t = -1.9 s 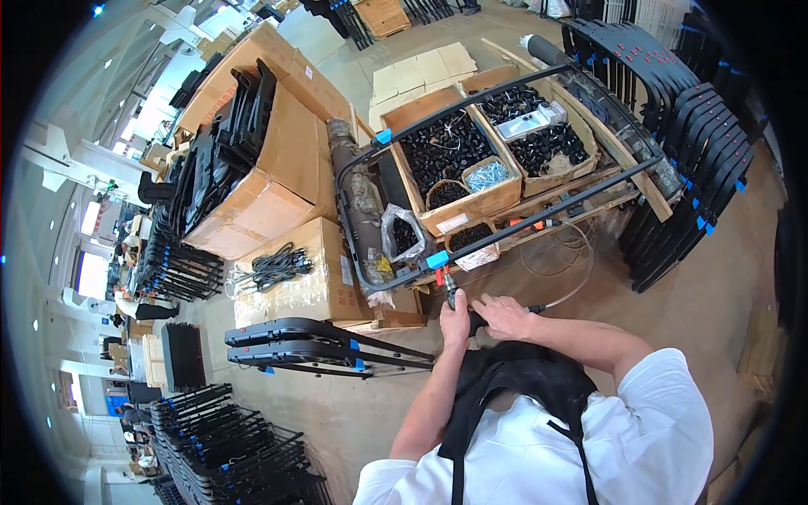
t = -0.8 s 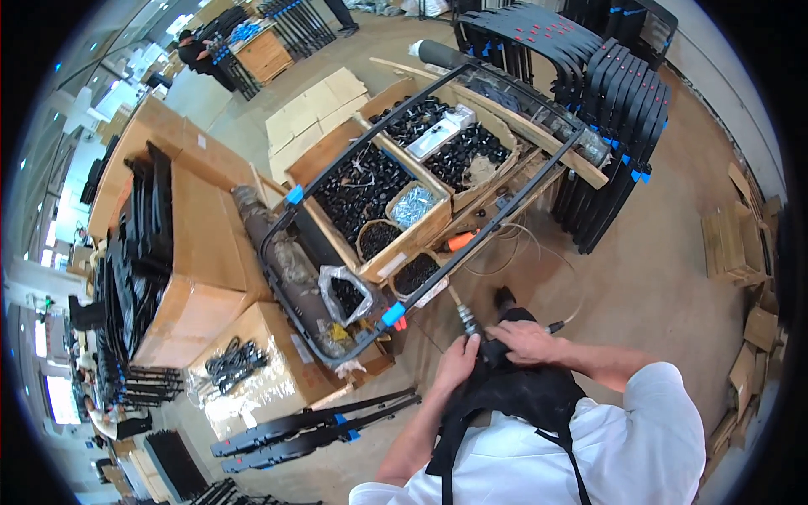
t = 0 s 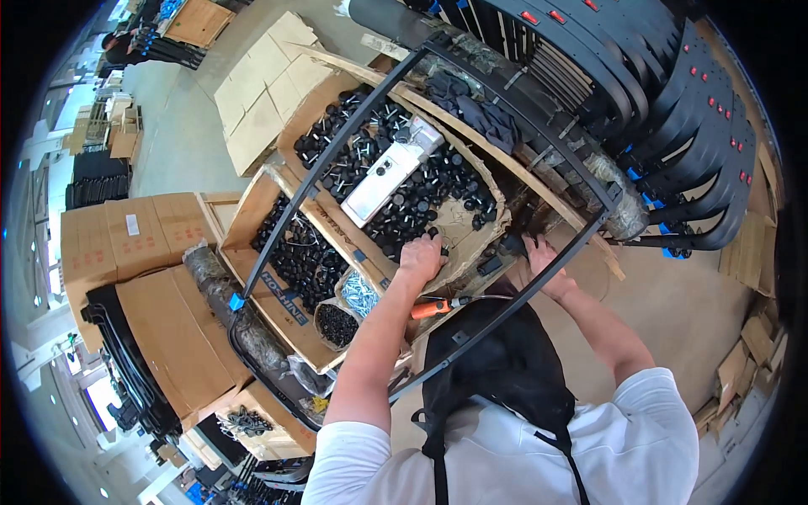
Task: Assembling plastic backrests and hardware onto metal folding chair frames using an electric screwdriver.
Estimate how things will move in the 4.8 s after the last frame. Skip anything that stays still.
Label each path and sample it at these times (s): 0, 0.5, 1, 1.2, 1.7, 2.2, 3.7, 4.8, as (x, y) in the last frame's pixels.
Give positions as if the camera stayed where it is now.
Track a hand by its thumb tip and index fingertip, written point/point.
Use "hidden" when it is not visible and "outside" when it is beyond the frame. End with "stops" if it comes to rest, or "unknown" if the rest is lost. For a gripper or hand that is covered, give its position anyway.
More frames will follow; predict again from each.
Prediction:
black threaded knob foot: hidden (423, 253) (392, 209) (395, 108) (408, 48) stops
black threaded knob foot: hidden hidden (432, 241) (459, 227) (544, 257) (569, 246) (611, 213) (618, 217)
left hand: (443, 261)/(434, 245) (427, 272)/(424, 257) (383, 202)/(395, 197) (403, 106)/(403, 97) (409, 50)/(406, 43) (402, 58)/(411, 47) (412, 49)/(415, 38) (410, 49)/(413, 37)
right hand: (532, 264)/(528, 236) (468, 248)/(469, 248) (443, 254)/(442, 246) (454, 239)/(451, 223) (534, 265)/(535, 251) (565, 262)/(562, 242) (606, 221)/(619, 218) (605, 221)/(625, 218)

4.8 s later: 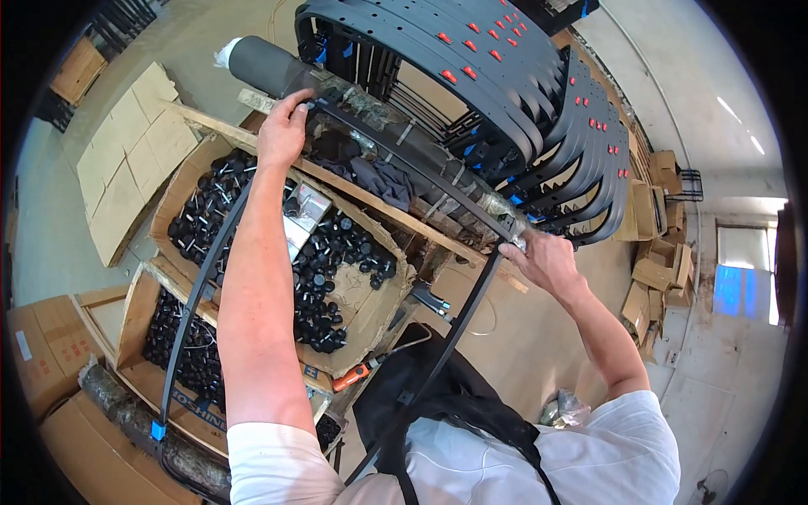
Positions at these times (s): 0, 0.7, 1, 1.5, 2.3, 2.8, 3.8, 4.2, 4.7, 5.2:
black threaded knob foot: hidden hidden hidden hidden hidden hidden (264, 393) (309, 427) (319, 454) (387, 428)
black threaded knob foot: hidden hidden hidden hidden hidden hidden (194, 298) (186, 298) (179, 287) (169, 293)
left hand: (306, 105)/(308, 90) (313, 107)/(314, 94) (339, 108)/(310, 77) (329, 93)/(295, 64) (306, 110)/(289, 111) (221, 241)/(217, 215) (267, 398)/(261, 381) (314, 432)/(307, 415) (325, 457)/(312, 444) (396, 432)/(381, 422)
right hand: (510, 251)/(526, 243) (520, 263)/(531, 253) (503, 254)/(521, 246) (504, 252)/(524, 258) (506, 252)/(522, 245) (375, 267)/(381, 251) (208, 304)/(188, 292) (197, 299)/(180, 294) (172, 300)/(180, 270) (165, 306)/(171, 271)

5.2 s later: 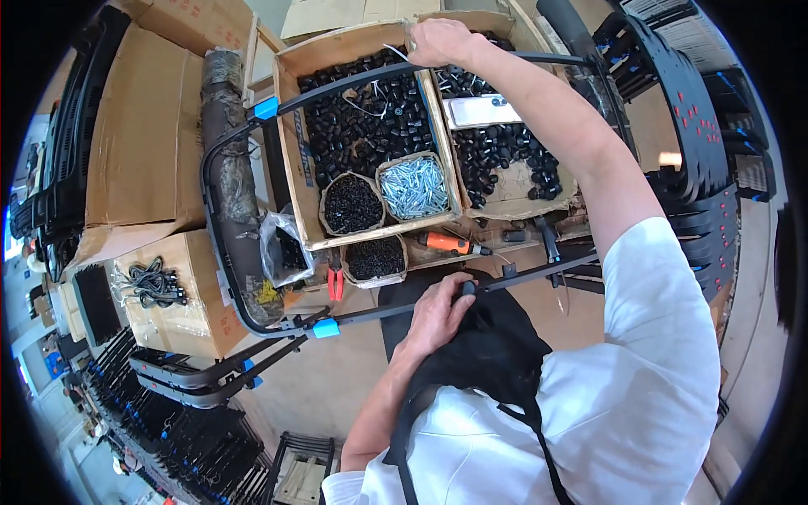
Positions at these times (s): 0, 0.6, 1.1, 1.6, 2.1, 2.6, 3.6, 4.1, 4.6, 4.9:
black threaded knob foot: (466, 289) (486, 295) (488, 293) (495, 287) (495, 286) (502, 284) (503, 286) hidden hidden hidden
black threaded knob foot: (412, 47) (423, 51) (417, 51) (423, 53) (421, 51) (428, 51) (439, 54) hidden hidden hidden
coiled black power cable: hidden hidden hidden hidden hidden hidden hidden hidden (165, 308) (167, 278)
left hand: (470, 300)/(467, 280) (488, 306)/(488, 285) (491, 304)/(495, 284) (494, 300)/(503, 282) (493, 296)/(502, 284) (505, 292)/(507, 282) (499, 297)/(505, 278) (493, 297)/(505, 259) (164, 314)/(169, 315) (164, 280)/(171, 280)
right hand: (403, 48)/(426, 40) (431, 51)/(430, 43) (419, 49)/(431, 43) (420, 56)/(431, 45) (416, 46)/(438, 42) (446, 57)/(449, 46) (449, 57)/(452, 53) (430, 59)/(431, 41) (488, 295)/(492, 279) (497, 275)/(518, 262)

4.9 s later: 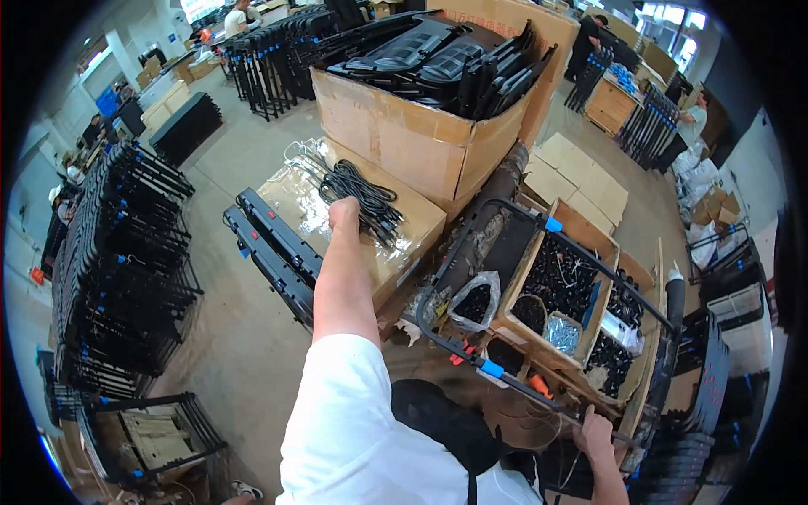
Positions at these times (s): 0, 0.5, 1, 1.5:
coiled black power cable: (350, 206) (324, 136) (523, 360) (533, 366)
left hand: (350, 204)/(347, 211) (345, 147)/(354, 152) (523, 373)/(518, 366) (532, 373)/(524, 365)

